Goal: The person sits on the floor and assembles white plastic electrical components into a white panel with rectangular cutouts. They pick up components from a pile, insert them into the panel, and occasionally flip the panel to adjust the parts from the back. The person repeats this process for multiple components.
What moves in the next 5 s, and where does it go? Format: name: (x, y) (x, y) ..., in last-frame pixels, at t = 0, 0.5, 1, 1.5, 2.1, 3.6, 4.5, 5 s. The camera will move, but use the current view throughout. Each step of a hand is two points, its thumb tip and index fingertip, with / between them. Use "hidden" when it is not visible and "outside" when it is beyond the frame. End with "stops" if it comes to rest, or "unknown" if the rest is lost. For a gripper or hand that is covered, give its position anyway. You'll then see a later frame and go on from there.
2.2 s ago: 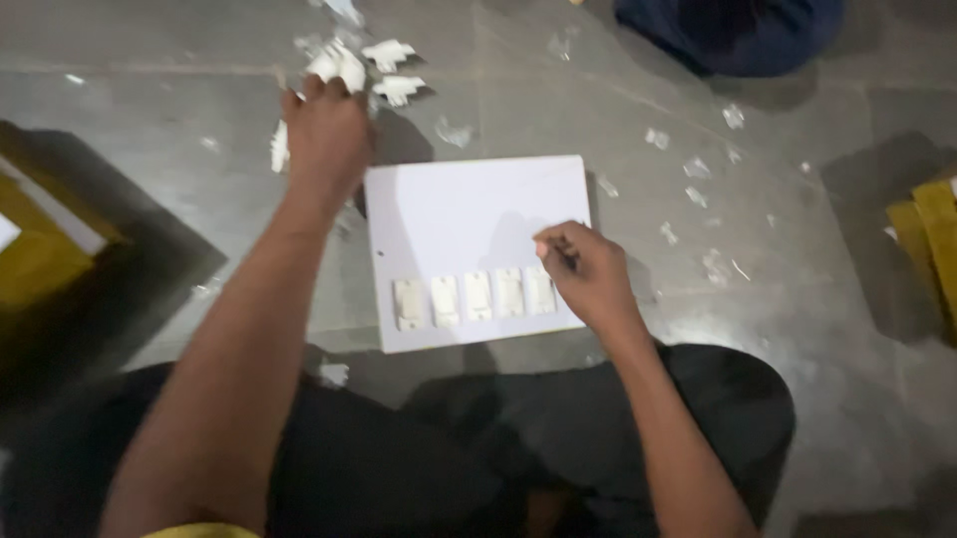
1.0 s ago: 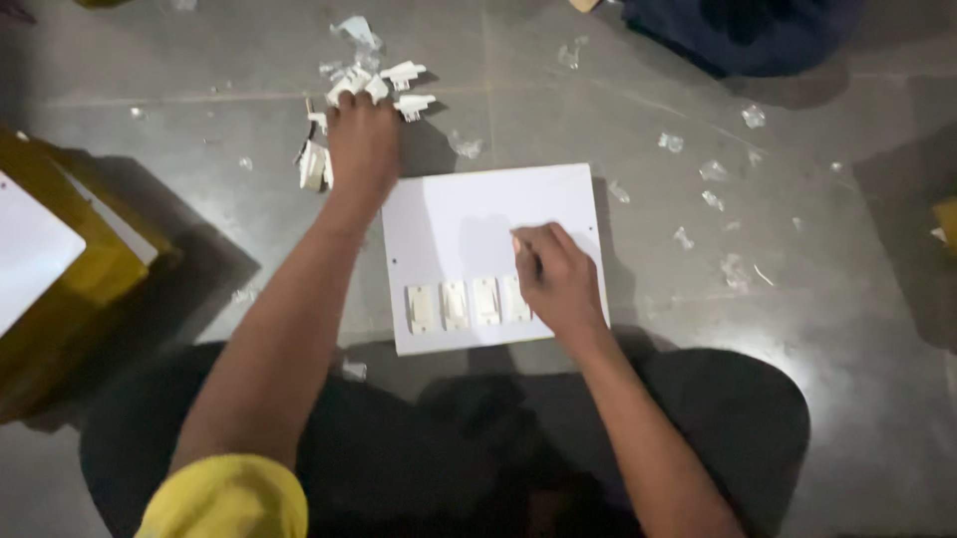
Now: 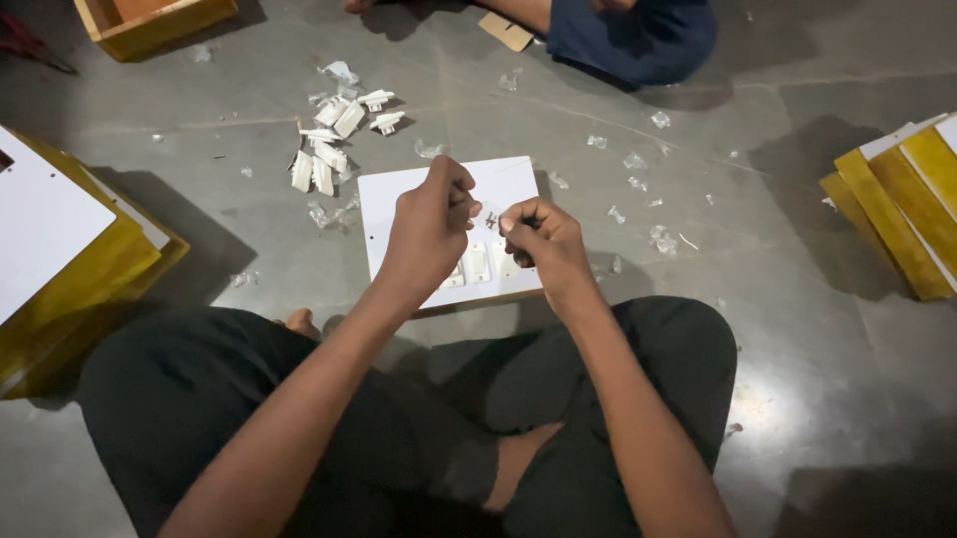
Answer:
small clear plastic screw packet: (486, 218) (484, 221) (490, 218) (503, 236) (487, 201) (480, 204) (489, 203) (495, 214)
clear plastic wrapper scrap: hidden hidden (494, 209) (565, 164) (535, 127) stops
left hand: (467, 206)/(466, 188) (481, 212)/(484, 188) (498, 211)/(478, 225) (498, 223)/(485, 240) (479, 198)/(477, 201) (472, 193)/(477, 189) (484, 204)/(488, 198) (485, 205)/(486, 202)
right hand: (507, 226)/(507, 225) (493, 229)/(497, 228) (493, 217)/(495, 221) (563, 179)/(569, 168) (493, 211)/(493, 209) (479, 215)/(487, 213) (494, 205)/(498, 201) (501, 212)/(500, 215)

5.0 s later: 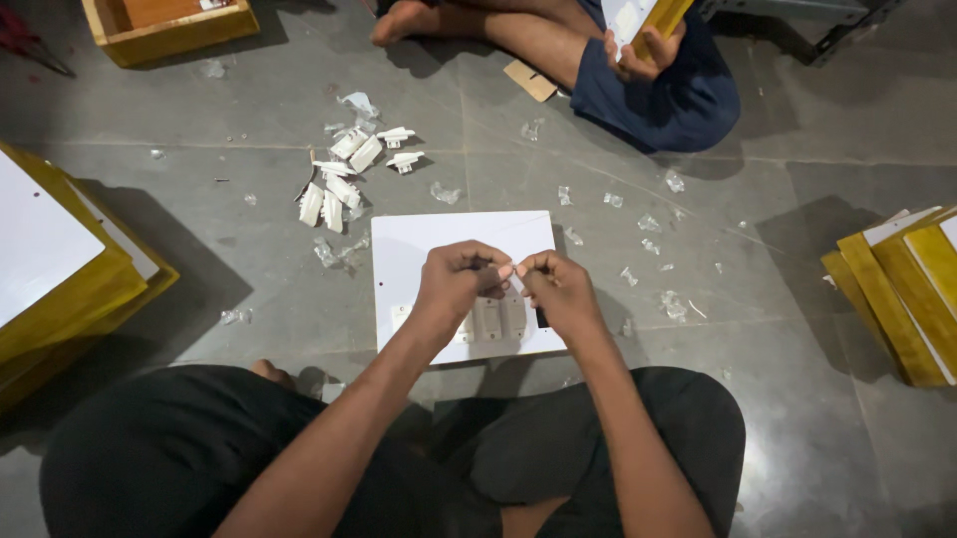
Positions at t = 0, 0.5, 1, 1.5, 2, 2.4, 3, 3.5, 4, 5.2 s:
small clear plastic screw packet: (514, 276) (509, 278) (507, 276) (507, 281) (504, 281) (503, 275) (506, 278) (498, 265) (491, 275) (452, 280)
left hand: (507, 268)/(507, 264) (505, 269)/(504, 272) (508, 275)/(502, 274) (503, 277)/(504, 275) (496, 277)/(491, 276) (496, 269)/(491, 264) (500, 269)/(500, 275) (486, 252)/(492, 261) (483, 256)/(482, 261) (521, 309)/(520, 298)
right hand: (520, 274)/(518, 276) (518, 279)/(521, 278) (514, 274)/(513, 276) (511, 283)/(522, 261) (516, 282)/(531, 253) (518, 273)/(528, 256) (511, 277)/(521, 256) (502, 275)/(505, 272) (506, 280)/(512, 283) (539, 303)/(538, 297)

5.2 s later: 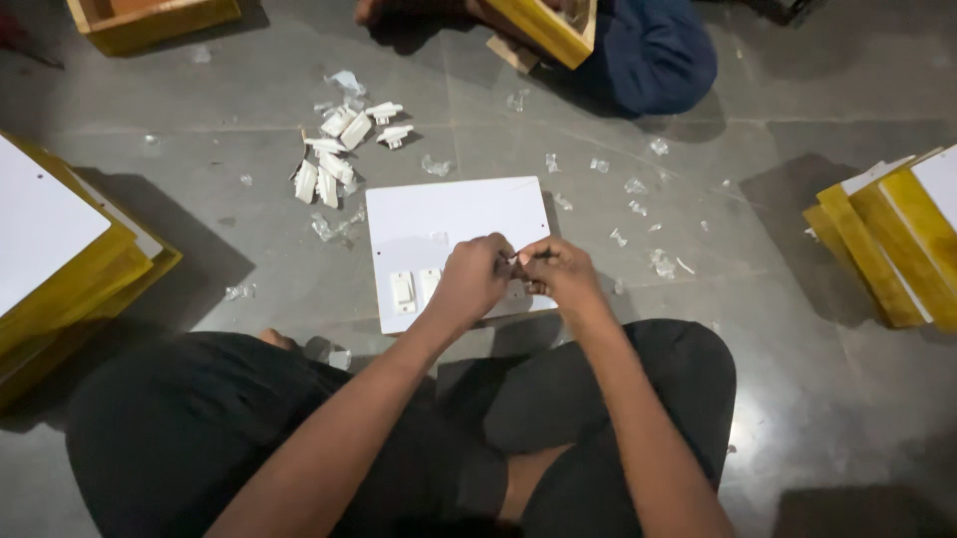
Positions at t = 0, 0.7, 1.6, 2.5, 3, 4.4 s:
left hand: (509, 266)/(507, 257) (495, 278)/(502, 258) (493, 266)/(500, 255) (494, 265)/(500, 252) (492, 263)/(496, 252) (490, 253)/(496, 249)

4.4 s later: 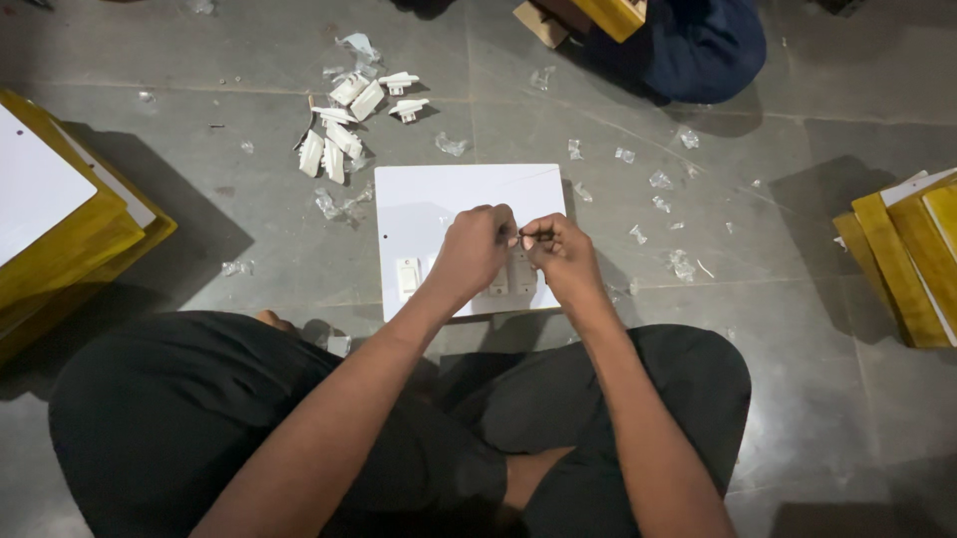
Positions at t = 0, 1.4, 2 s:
right hand: (523, 241)/(524, 235) (531, 244)/(548, 221) (536, 250)/(537, 231)

